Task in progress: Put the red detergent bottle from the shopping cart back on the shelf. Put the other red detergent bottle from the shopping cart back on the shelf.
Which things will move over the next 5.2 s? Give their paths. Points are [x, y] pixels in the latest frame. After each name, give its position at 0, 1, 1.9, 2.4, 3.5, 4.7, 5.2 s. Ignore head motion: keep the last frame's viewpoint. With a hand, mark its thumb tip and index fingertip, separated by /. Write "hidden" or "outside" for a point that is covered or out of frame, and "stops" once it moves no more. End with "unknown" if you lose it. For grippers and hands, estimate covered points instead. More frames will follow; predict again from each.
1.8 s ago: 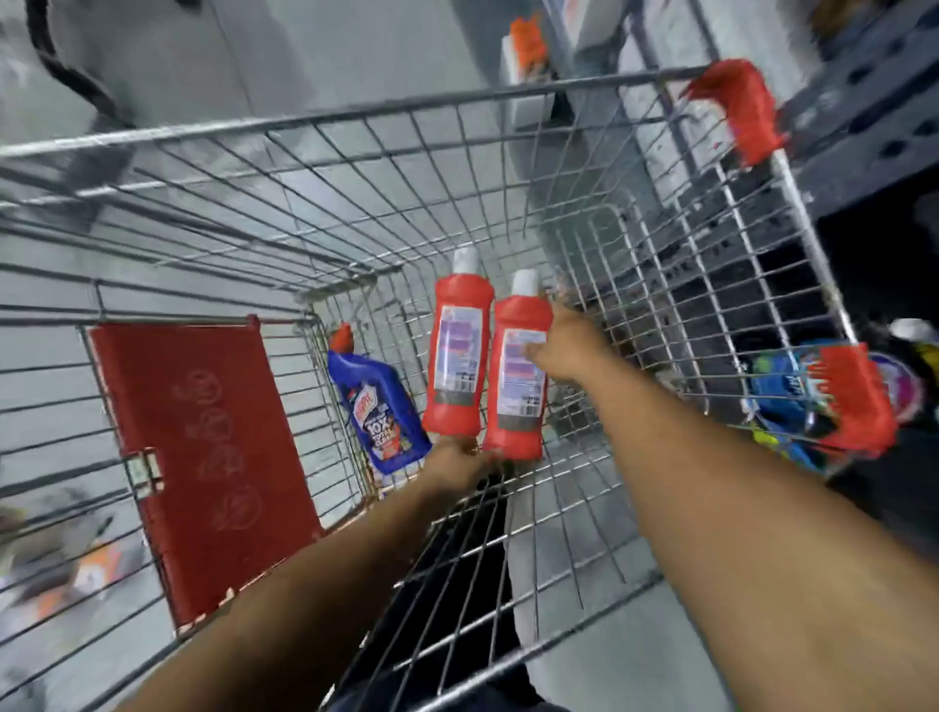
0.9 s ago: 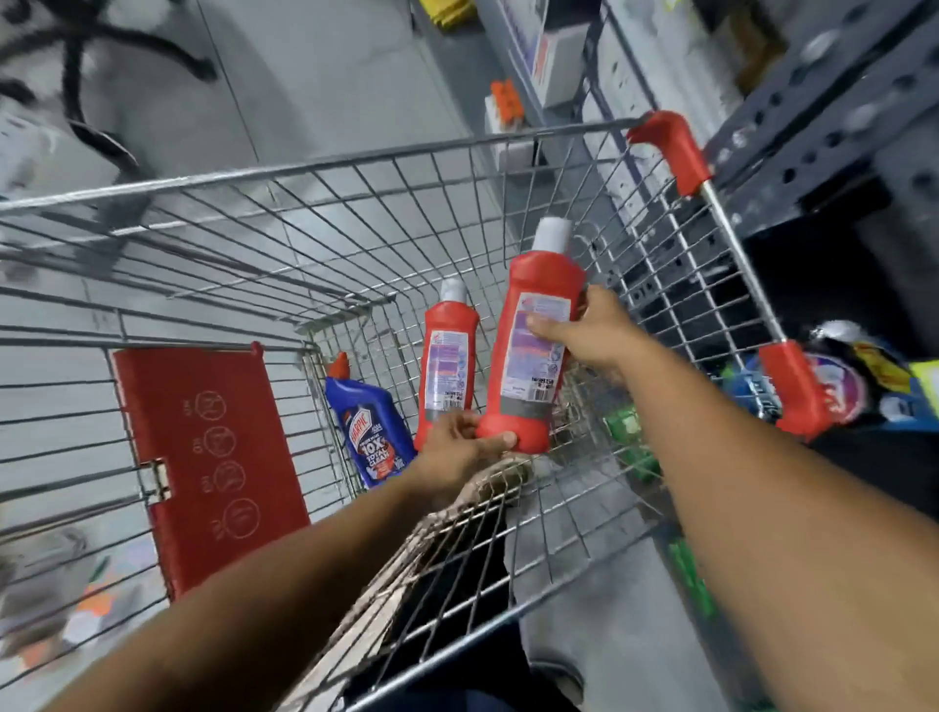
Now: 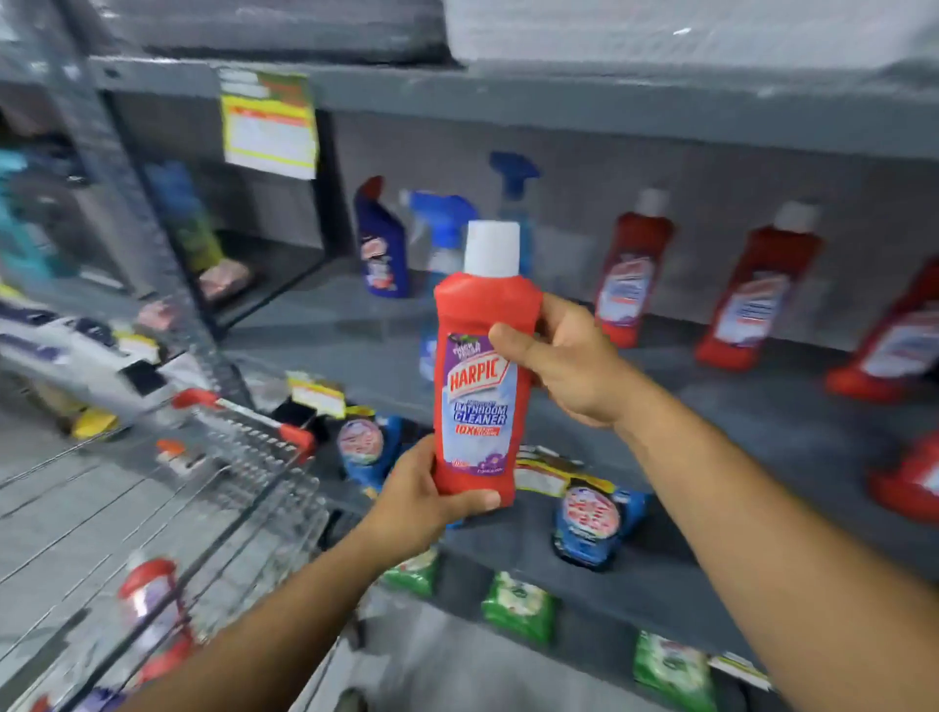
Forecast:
red Harpic bottle with white cap: [483, 374] [860, 387] hidden hidden hidden [862, 388] [862, 388]
red Harpic bottle with white cap: [154, 612] [154, 612] [154, 612] [154, 599] [118, 438] [657, 344] [698, 364]
left hand: [499, 501]/[484, 449] [803, 481]/[773, 434] [63, 606]/[41, 612] [179, 636]/[161, 655] [164, 524]/[115, 516] [649, 449]/[634, 403] [714, 452]/[653, 412]
right hand: [489, 337]/[485, 313] [878, 380]/[919, 328] [182, 434]/[178, 393] [138, 568]/[165, 538] [101, 398]/[130, 370] [657, 318]/[678, 270] [715, 346]/[737, 285]

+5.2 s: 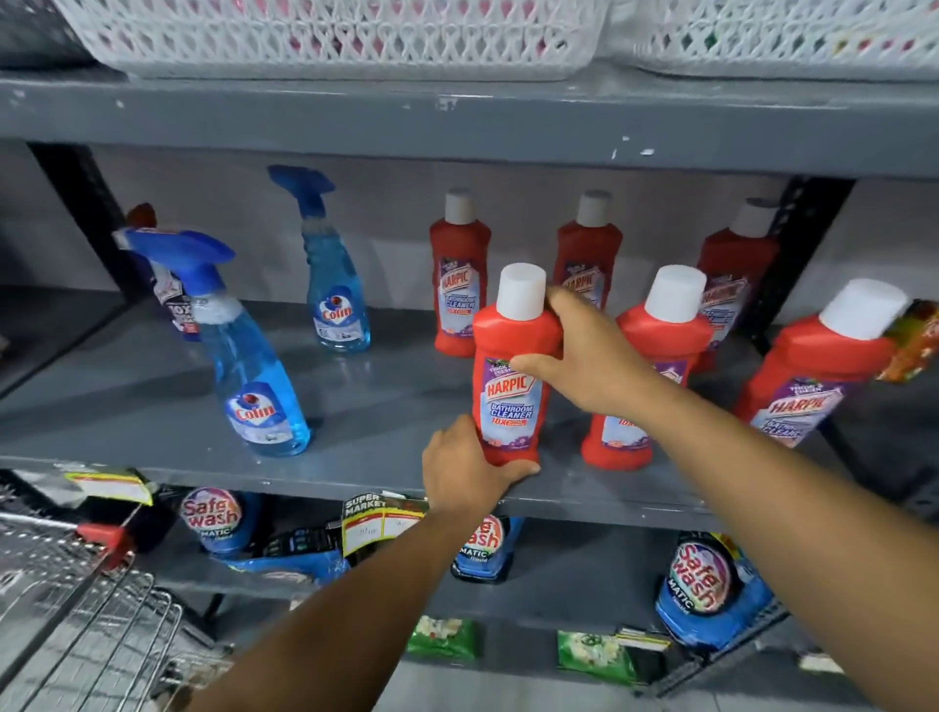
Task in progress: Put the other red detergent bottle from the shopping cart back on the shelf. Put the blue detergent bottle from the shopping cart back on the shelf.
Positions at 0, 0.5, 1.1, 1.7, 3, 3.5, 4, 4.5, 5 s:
red Harpic bottle with white cap: [512, 374] [10, 368] stops
blue Harpic bottle with orange cap: outside outside outside outside [11, 416] [118, 373] [109, 369] [110, 368] [98, 371]
left hand: [542, 461]/[486, 428] [127, 547]/[62, 543] outside outside [14, 505]/[10, 471] [113, 442]/[110, 413] [94, 429]/[98, 398] [90, 428]/[95, 392] [89, 433]/[81, 395]
right hand: [511, 361]/[523, 292] [219, 422]/[205, 368] outside outside outside [83, 374]/[109, 317] [121, 421]/[131, 385] [127, 426]/[139, 385] [124, 425]/[134, 391]

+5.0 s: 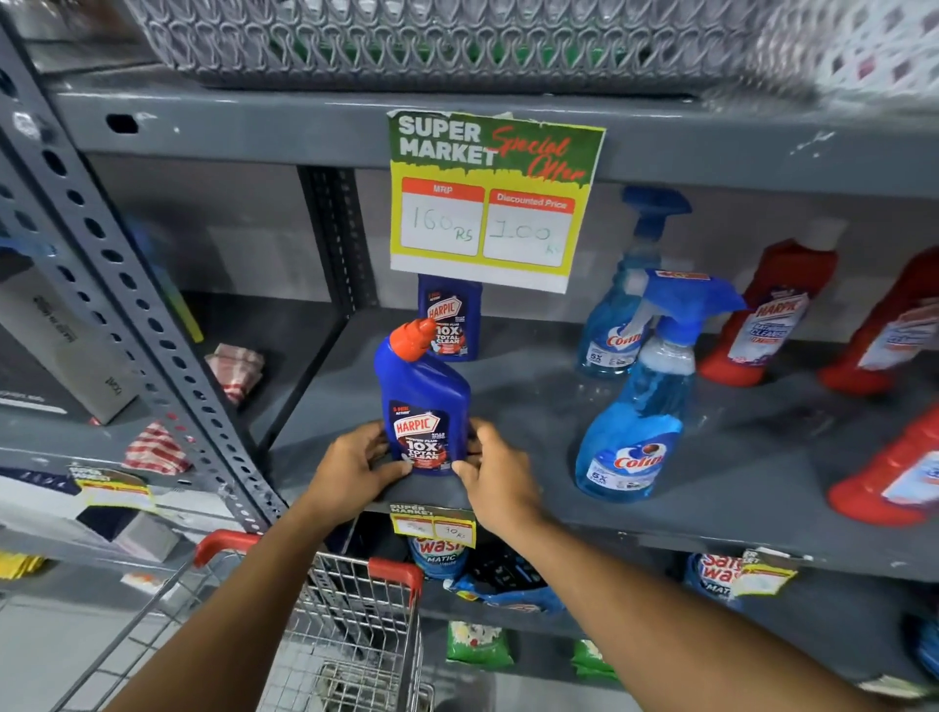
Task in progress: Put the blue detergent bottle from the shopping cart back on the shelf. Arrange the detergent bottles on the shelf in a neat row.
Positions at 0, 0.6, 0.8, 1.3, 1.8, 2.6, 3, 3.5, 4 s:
red Harpic bottle with white cap: [898, 473] [898, 473] [898, 473] [898, 473] [923, 436] [865, 433] stops
blue Colin spray bottle: [646, 399] [646, 399] [646, 403] [642, 418] stops
left hand: [409, 468]/[412, 428] [576, 501]/[555, 440] [597, 486]/[595, 443] [656, 523]/[637, 506] [828, 512]/[848, 473] outside outside outside outside
right hand: [456, 463]/[459, 425] [636, 503]/[655, 452] [632, 493]/[641, 459] [834, 527]/[878, 501] [861, 519]/[864, 472] outside outside outside outside

